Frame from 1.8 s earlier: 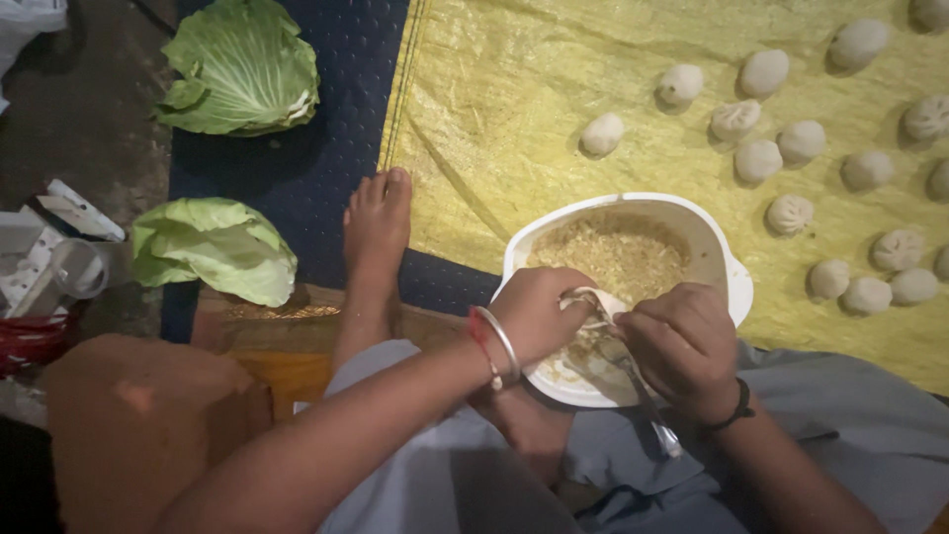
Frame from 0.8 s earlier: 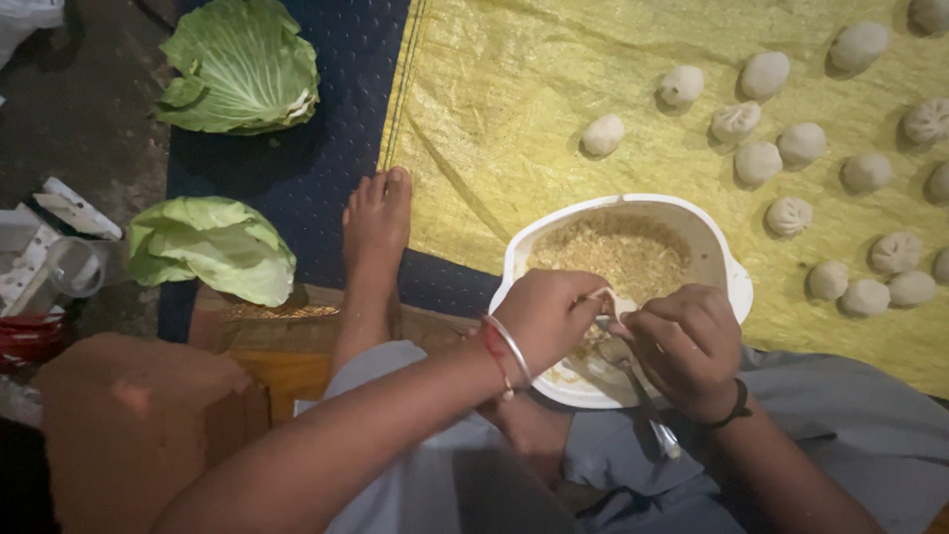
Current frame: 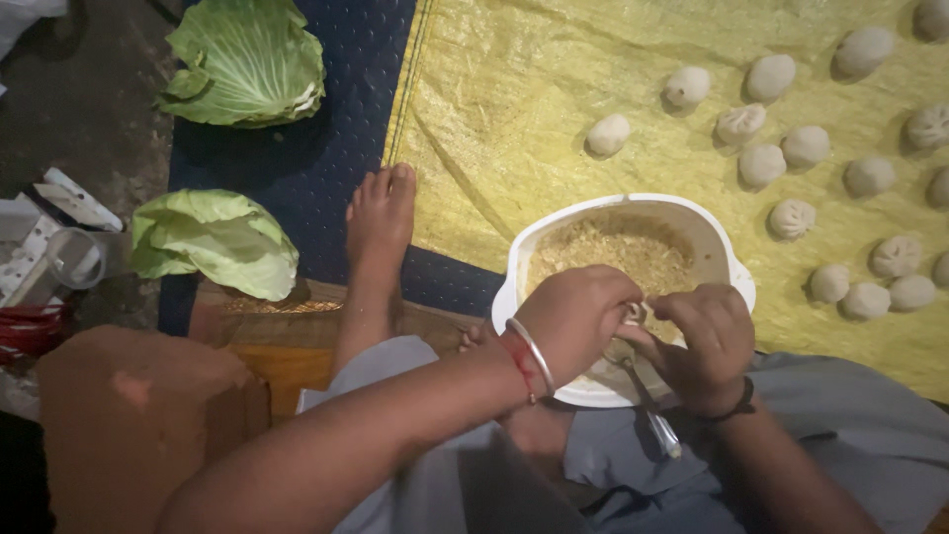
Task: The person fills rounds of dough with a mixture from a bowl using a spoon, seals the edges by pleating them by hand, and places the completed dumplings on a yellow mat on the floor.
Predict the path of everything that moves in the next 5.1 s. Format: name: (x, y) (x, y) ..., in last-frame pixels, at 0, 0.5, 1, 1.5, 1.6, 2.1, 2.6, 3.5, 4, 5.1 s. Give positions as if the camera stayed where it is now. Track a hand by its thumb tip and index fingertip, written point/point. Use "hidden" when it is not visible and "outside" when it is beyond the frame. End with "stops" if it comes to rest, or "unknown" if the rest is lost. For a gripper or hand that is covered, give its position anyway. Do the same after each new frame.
left hand: (624, 305)/(635, 298) (626, 291)/(641, 293) (639, 290)/(648, 287) (637, 292)/(653, 282) (637, 302)/(648, 289) (646, 301)/(652, 287) (646, 309)/(649, 305) (632, 280)/(637, 280) (653, 297)/(645, 273) (607, 256)/(640, 281)
right hand: (619, 322)/(653, 310) (650, 330)/(681, 322) (651, 329)/(667, 329) (660, 327)/(665, 324) (653, 331)/(667, 324) (646, 330)/(660, 326) (630, 349)/(624, 338) (625, 341)/(660, 330) (638, 334)/(650, 320) (643, 335)/(678, 302)

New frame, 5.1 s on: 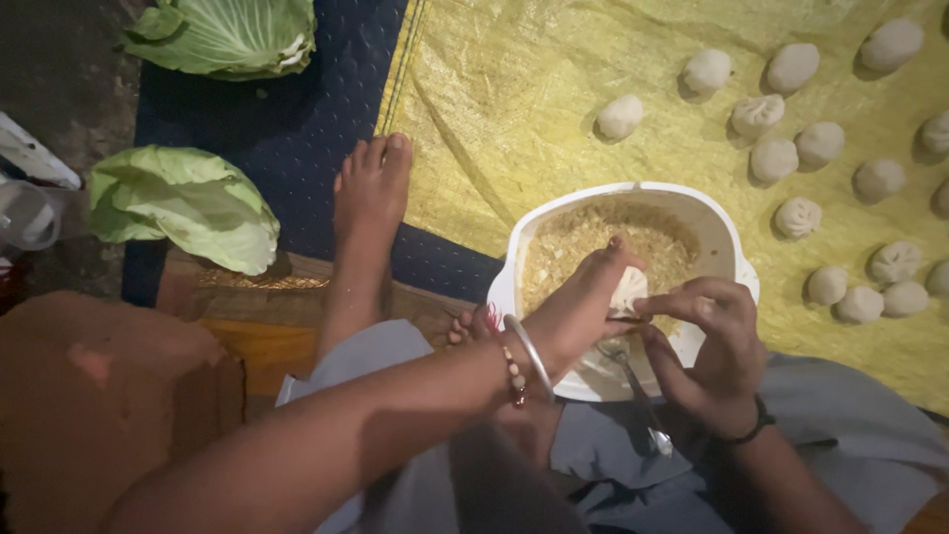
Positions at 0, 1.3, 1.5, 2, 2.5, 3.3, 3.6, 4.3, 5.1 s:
white dough dumpling: (629, 291) (639, 304) (639, 308) (613, 308) (609, 304) (601, 299) (611, 300) (618, 288) (627, 286)
left hand: (616, 242)/(644, 270) (624, 260)/(650, 287) (626, 259)/(650, 287) (601, 256)/(618, 275) (602, 258)/(610, 271) (587, 249)/(619, 276) (602, 258)/(621, 281) (604, 256)/(613, 257) (618, 268)/(621, 263)
right hand: (647, 326)/(692, 297) (627, 321)/(702, 237) (633, 322)/(696, 241) (622, 335)/(616, 303) (619, 319)/(622, 299) (610, 330)/(615, 303) (615, 313)/(623, 301) (622, 316)/(641, 297) (631, 318)/(631, 301)

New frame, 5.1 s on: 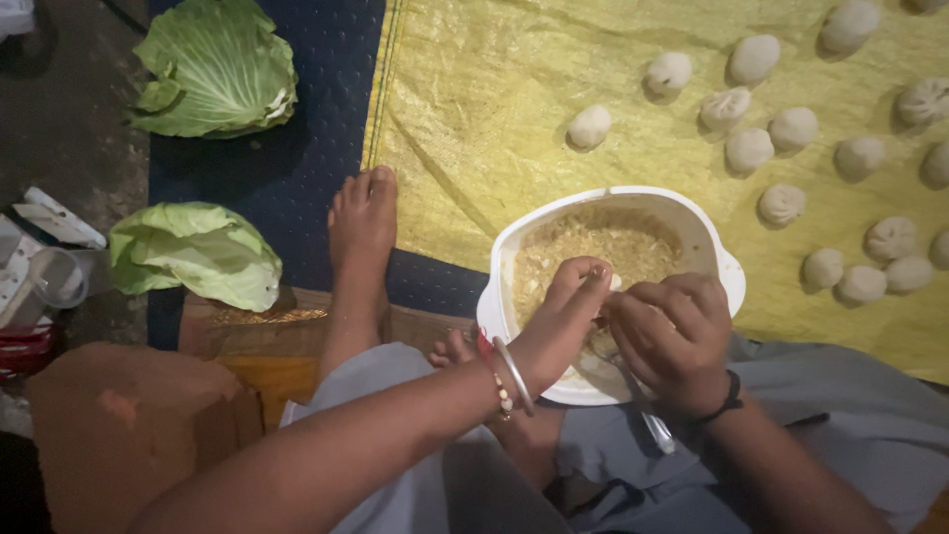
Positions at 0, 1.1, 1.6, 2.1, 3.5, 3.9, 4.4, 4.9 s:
white dough dumpling: (608, 289) (602, 303) (594, 300) (601, 308) hidden (595, 311) (597, 284) (617, 289)
left hand: (598, 272)/(606, 267) (597, 272)/(610, 280) (586, 265)/(600, 274) (607, 290)/(605, 282) (598, 274)/(611, 280) (596, 276)/(608, 281) (613, 283)/(602, 267) (647, 315)/(618, 275)
right hand: (613, 321)/(607, 304) (600, 328)/(607, 301) (608, 333)/(623, 331) (603, 339)/(603, 327) (601, 329)/(600, 308) (608, 328)/(610, 304) (609, 324)/(627, 299) (627, 322)/(635, 305)

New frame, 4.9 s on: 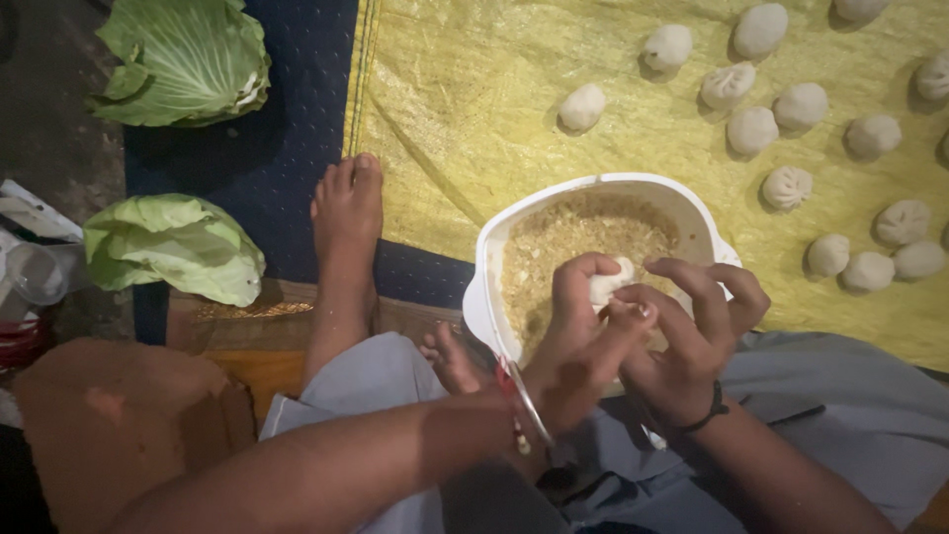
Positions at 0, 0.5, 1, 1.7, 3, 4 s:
white dough dumpling: (609, 282) (610, 273) (592, 270) (601, 284) (591, 274) (608, 286)
left hand: (639, 309)/(611, 267) (598, 268)/(608, 235) (588, 287)/(606, 239) (601, 290)/(620, 258) (582, 263)/(598, 248) (621, 291)/(619, 266)
right hand: (620, 315)/(628, 298) (643, 306)/(690, 248) (657, 269)/(675, 229) (643, 269)/(653, 238) (649, 282)/(661, 270) (610, 308)/(624, 284)

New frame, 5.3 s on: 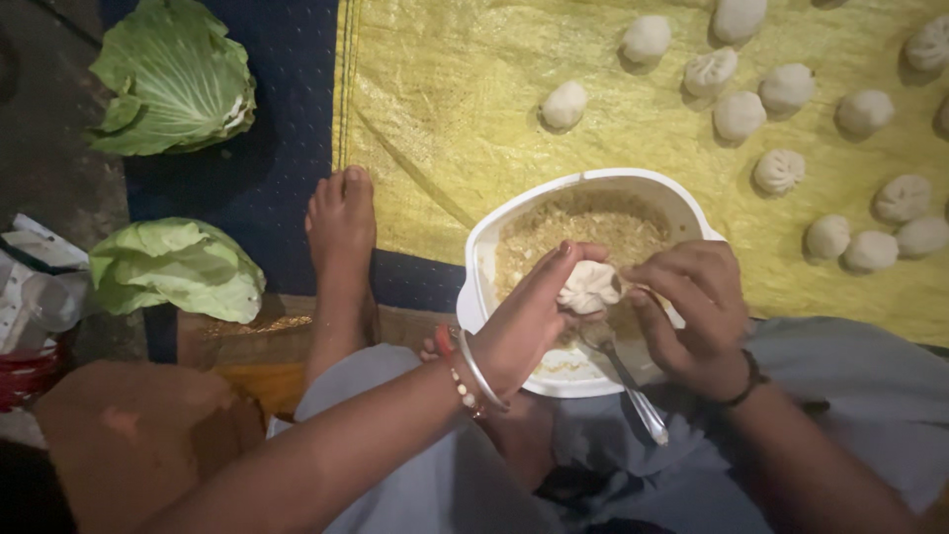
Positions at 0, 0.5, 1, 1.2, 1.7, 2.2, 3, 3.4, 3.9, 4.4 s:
white dough dumpling: (590, 286) (593, 303) (590, 312) (591, 319) (585, 308) (668, 237) (638, 257) (602, 261) (580, 287) (563, 305)
left hand: (563, 247)/(606, 256) (584, 262)/(614, 275) (582, 258)/(612, 295) (587, 261)/(618, 303) (578, 254)/(610, 289) (581, 243)/(609, 214) (487, 214)/(532, 217) (629, 370)/(655, 263) (631, 377)/(648, 264) (526, 225)/(604, 274)
right hand: (632, 293)/(632, 269) (601, 318)/(606, 297) (586, 361)/(589, 317) (584, 370)/(586, 318) (617, 349)/(619, 282) (707, 219)/(635, 210) (677, 227)/(620, 232) (688, 229)/(618, 229) (714, 234)/(594, 250) (593, 414)/(619, 290)

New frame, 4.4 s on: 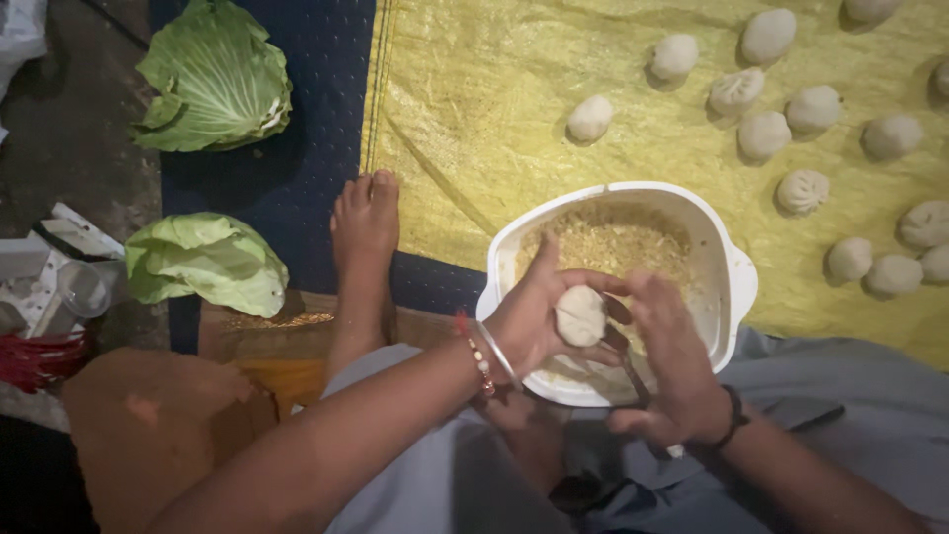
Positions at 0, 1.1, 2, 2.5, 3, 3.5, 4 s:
white dough dumpling: (580, 316) (555, 282) (710, 250) (830, 20) outside outside outside
metal spoon: (639, 389) (639, 389) (639, 389) (639, 389) (639, 389) (639, 389) (581, 483)
left hand: (543, 237)/(618, 288) (492, 193)/(598, 244) (516, 208)/(535, 185) (545, 213)/(547, 181) (525, 193)/(520, 149) (474, 168)/(505, 142) (523, 220)/(513, 189)
right hand: (606, 424)/(634, 303) (559, 389)/(570, 322) (836, 232)/(714, 198) outside outside (889, 142)/(874, 127) (649, 434)/(651, 375)

